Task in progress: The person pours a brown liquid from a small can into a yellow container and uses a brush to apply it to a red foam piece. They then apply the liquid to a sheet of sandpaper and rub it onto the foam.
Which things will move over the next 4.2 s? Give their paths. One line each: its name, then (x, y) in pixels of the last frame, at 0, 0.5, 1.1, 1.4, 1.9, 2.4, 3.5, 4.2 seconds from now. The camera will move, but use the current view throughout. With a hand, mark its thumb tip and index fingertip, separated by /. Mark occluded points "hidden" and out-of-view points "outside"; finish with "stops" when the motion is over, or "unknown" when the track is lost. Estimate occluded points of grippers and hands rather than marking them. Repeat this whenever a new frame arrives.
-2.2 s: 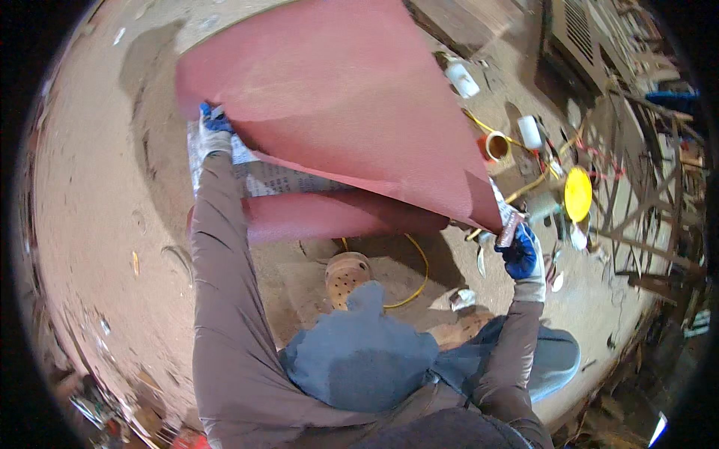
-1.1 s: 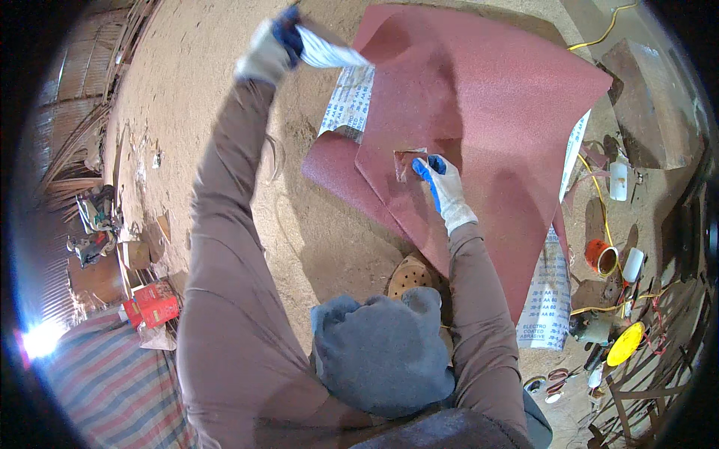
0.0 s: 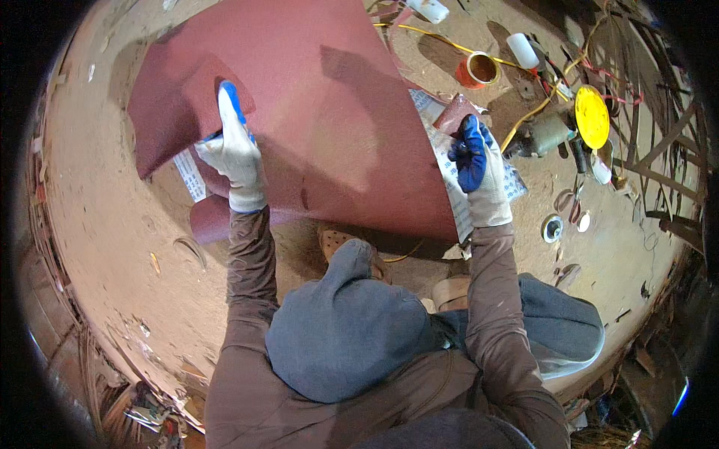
large red sandpaper sheet: (298, 129) (348, 126) (339, 96) (307, 103) (322, 97) (411, 136) (390, 144) (363, 159)
small folded sandpaper spreader: (455, 116) (566, 209) (545, 227) stops
worn round sanding disc: (567, 275) (567, 275) (567, 275) (567, 275) (567, 275) hidden (566, 281) (472, 146)
left hand: (223, 114)/(213, 86) (265, 85)/(245, 65) (286, 80)/(321, 87) (395, 113)/(437, 135) (380, 166)/(420, 200) (424, 106)/(426, 54) (390, 117)/(406, 111) (425, 124)/(418, 107)
right hand: (472, 118)/(459, 127) (562, 211)/(557, 212) (548, 222)/(538, 216) (564, 216)/(561, 213) (389, 141)/(389, 137) (467, 145)/(469, 127) (560, 284)/(561, 290) (481, 145)/(487, 114)

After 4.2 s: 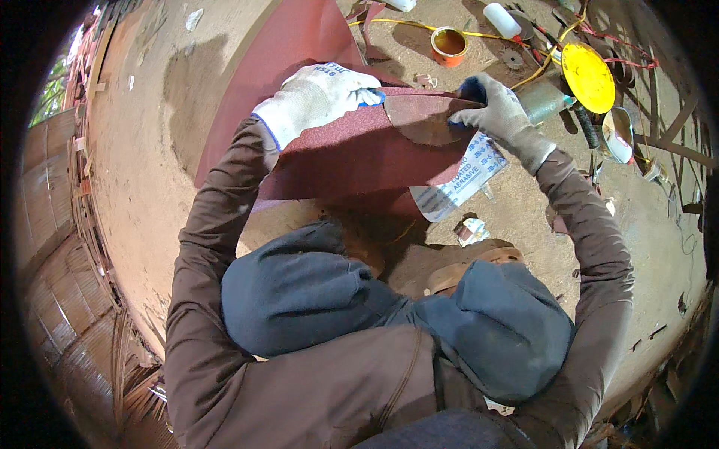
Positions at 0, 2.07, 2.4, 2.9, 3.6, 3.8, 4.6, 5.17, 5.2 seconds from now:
large red sandpaper sheet: (326, 140) (285, 140) (270, 129) (258, 96) (270, 123) (278, 96) (305, 106) (269, 118) (256, 121)
worn round sanding disc: (427, 118) (419, 141) hidden hidden hidden hidden (613, 223) (585, 227) (575, 217)
rectangular sandpaper piece with printed back: hidden hidden hidden hidden (280, 73) (252, 146) (604, 163) (573, 181) (558, 172)
left hand: (372, 102)/(373, 89) (367, 126)/(362, 101) (339, 105)/(336, 93) (292, 86)/(288, 85) (259, 43)/(254, 54) (185, 52)/(186, 58) (432, 144)/(450, 94) (195, 163)/(198, 153) (172, 175)/(174, 165)
right hand: (451, 120)/(461, 89) (386, 107)/(376, 103) (361, 106)/(368, 96) (313, 103)/(316, 92) (263, 139)/(257, 130) (255, 213)/(241, 214) (670, 220)/(659, 207) (621, 223)/(614, 211) (611, 212)/(603, 201)

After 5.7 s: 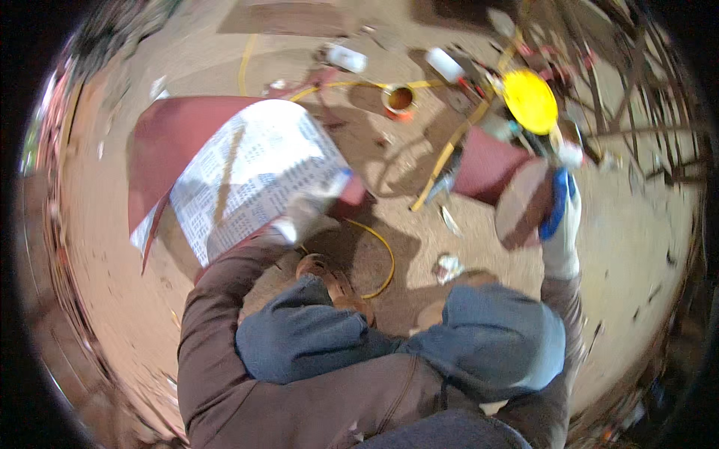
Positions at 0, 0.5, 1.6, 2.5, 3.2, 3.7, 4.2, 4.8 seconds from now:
large red sandpaper sheet: (236, 174) (211, 205) (185, 165) stops
small folded sandpaper spreader: (526, 240) (526, 240) hidden (534, 254) (486, 117) (429, 20) (377, 21) (356, 19)
worn round sanding disc: (525, 203) (484, 211) hidden (386, 212) stops
rectangular sandpaper piece with printed back: (486, 166) (479, 180) (514, 197) outside outside stops
small orange glue can: (398, 102) (398, 102) (398, 102) (398, 102) (398, 102) (410, 115) (369, 46) (351, 17)
left hand: (333, 219)/(338, 174) (266, 113)/(265, 88) (464, 200)/(489, 125) outside (365, 106)/(380, 49) (414, 130)/(410, 94) (374, 60)/(365, 26) (349, 34)/outside
right hand: (563, 179)/(550, 168) (525, 186)/(513, 183) (539, 217)/(536, 210) (534, 262)/(535, 254) (483, 117)/(495, 108) (430, 14)/(433, 15) (399, 24)/(382, 7) (380, 20)/(354, 8)

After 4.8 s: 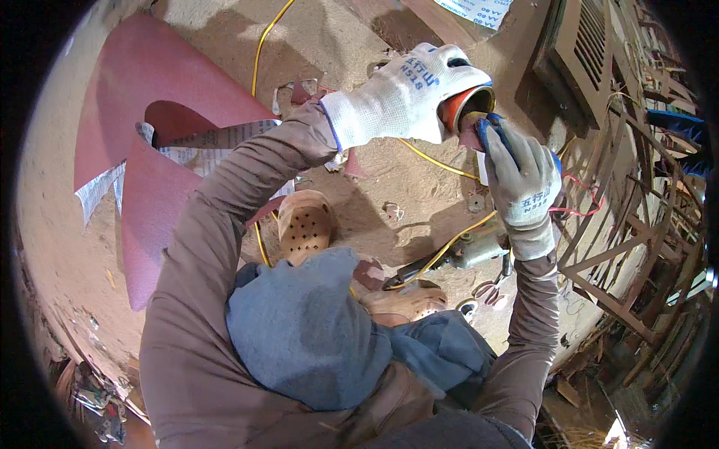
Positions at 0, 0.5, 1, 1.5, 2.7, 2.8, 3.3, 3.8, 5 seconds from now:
small folded sandpaper spreader: (474, 131) (479, 118) (485, 105) (480, 110) (523, 102) (536, 86) (576, 26) outside outside
small orange glue can: (466, 108) (466, 110) (467, 106) (473, 100) (460, 76) (460, 74) (456, 41) outside (301, 45)
left hand: (447, 121)/(485, 83) (454, 131)/(485, 96) (455, 123)/(485, 83) (456, 116)/(492, 83) (458, 109)/(469, 58) (459, 110)/(468, 58) (459, 80)/(457, 20) (428, 22)/outside outside
right hand: (494, 152)/(486, 122) (492, 126)/(482, 103) (508, 117)/(501, 96) (500, 122)/(485, 105) (531, 94)/(518, 83) (545, 76)/(535, 67) (583, 53)/(572, 13) outside outside

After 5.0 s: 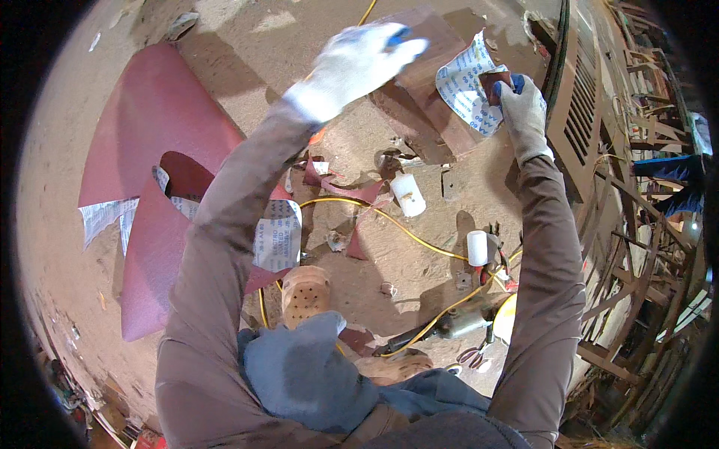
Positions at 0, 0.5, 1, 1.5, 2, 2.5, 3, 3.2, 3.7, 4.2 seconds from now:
small folded sandpaper spreader: (495, 86) (496, 84) (494, 86) (493, 84) (483, 83) (474, 115) (456, 63) (464, 117) (479, 72) (463, 60)
rectangular sandpaper piece with printed back: (470, 86) (465, 98) (471, 107) (475, 111) (460, 96) (453, 80) (451, 85) stops
left hand: (419, 55)/(403, 36) (457, 46)/(463, 44) (427, 99)/(461, 52) (429, 96)/(451, 58) (416, 86)/(436, 42) (409, 65)/(425, 34) (408, 59)/(419, 37) (412, 73)/(430, 39) (412, 81)/(432, 35) (420, 56)/(428, 36)
right hand: (502, 83)/(510, 82) (501, 82)/(505, 74) (500, 92)/(506, 78) (497, 89)/(495, 76) (492, 91)/(478, 77) (492, 120)/(478, 106) (470, 66)/(456, 57) (482, 119)/(466, 111) (489, 79)/(478, 66) (482, 63)/(466, 53)

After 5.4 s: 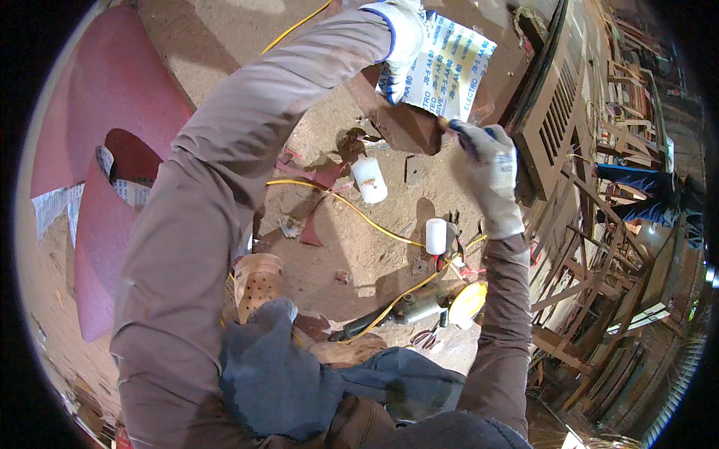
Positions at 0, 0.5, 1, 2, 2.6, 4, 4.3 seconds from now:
small folded sandpaper spreader: (447, 125) (470, 47) (443, 113) (460, 78) (504, 157) (374, 74) (421, 68)
rectangular sandpaper piece with printed back: (445, 67) (438, 71) (440, 63) (439, 68) (458, 81) (436, 42) (436, 42)
small orange glue can: hidden hidden hidden hidden hidden (348, 67) (404, 65)
left hand: (403, 40)/(409, 22) (403, 37)/(411, 20) (397, 49)/(418, 22) (407, 52)/(425, 19) (428, 51)/(429, 2) (350, 85)/(360, 30) (397, 72)/(417, 18)
right hand: (469, 143)/(459, 125) (472, 49)/(474, 35) (465, 116)/(446, 103) (474, 85)/(465, 70) (506, 165)/(507, 148) (417, 93)/(389, 65) (453, 91)/(425, 64)

